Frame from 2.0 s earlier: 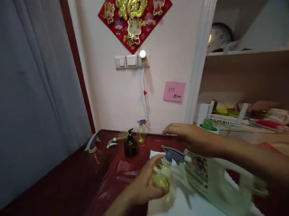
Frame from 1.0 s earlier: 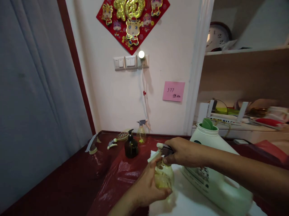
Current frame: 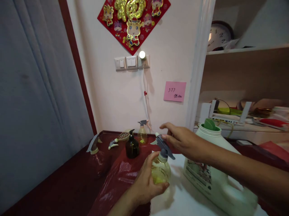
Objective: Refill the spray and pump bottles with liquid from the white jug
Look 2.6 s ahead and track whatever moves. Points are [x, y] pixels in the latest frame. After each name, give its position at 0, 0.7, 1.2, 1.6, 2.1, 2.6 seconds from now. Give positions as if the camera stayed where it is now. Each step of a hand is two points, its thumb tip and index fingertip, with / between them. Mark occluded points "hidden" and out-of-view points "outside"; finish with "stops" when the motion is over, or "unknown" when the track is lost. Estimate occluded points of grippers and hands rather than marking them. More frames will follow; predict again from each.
clear yellow spray bottle: [160, 172] [161, 172] [161, 175] [162, 176] [157, 167] [157, 165]
grey spray head with cream trigger: [163, 148] [164, 149] [170, 153] [165, 152] [149, 140] [148, 139]
left hand: [167, 187]/[158, 154] [167, 188]/[158, 153] [169, 192]/[160, 154] [169, 195]/[165, 158] [162, 172]/[148, 143] [159, 167]/[147, 143]
right hand: [162, 135]/[159, 134] [162, 150]/[163, 143] [174, 146]/[155, 151] [167, 162]/[169, 156] [168, 147]/[166, 134] [156, 179]/[156, 151]

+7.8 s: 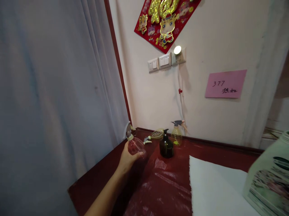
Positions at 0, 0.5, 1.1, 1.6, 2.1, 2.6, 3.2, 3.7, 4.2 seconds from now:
clear pink spray bottle: [136, 148] [179, 167] [183, 174] [182, 176] [179, 175] stops
grey spray head with green trigger and tube: [129, 131] [217, 176] [223, 183] [217, 182] [217, 184] [215, 178] [213, 179] [214, 173] [222, 171]
left hand: [144, 152]/[135, 139] [175, 167]/[182, 155] [183, 175]/[197, 174] [183, 179]/[195, 173] [180, 178]/[193, 170] [181, 186]/[192, 169] [181, 190]/[192, 170] [180, 190]/[189, 169] [180, 189]/[187, 166]

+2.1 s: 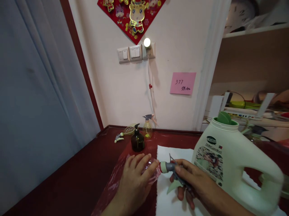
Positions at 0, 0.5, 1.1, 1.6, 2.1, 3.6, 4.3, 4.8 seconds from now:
clear pink spray bottle: [147, 170] [147, 172] [146, 173] [146, 173] [146, 171] [111, 149] [111, 150] [122, 149]
grey spray head with green trigger and tube: [175, 170] [174, 165] [173, 166] [174, 160] [179, 157] [179, 161] [144, 180] [146, 177]
left hand: [147, 173]/[158, 162] [148, 180]/[157, 161] [149, 184]/[157, 162] [147, 184]/[156, 161] [147, 183]/[154, 160] [120, 148]/[102, 135] [121, 150]/[104, 135] [133, 153]/[116, 134]
right hand: [174, 162]/[169, 167] [174, 165]/[170, 160] [174, 158]/[168, 163] [173, 160]/[174, 142] [178, 156]/[179, 140] [177, 157]/[181, 145] [146, 178]/[147, 164] [176, 191]/[169, 185]

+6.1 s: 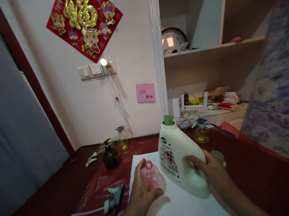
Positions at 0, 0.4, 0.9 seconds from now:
left hand: [159, 190]/[143, 160] [152, 183]/[140, 159] [149, 166]/[146, 155]

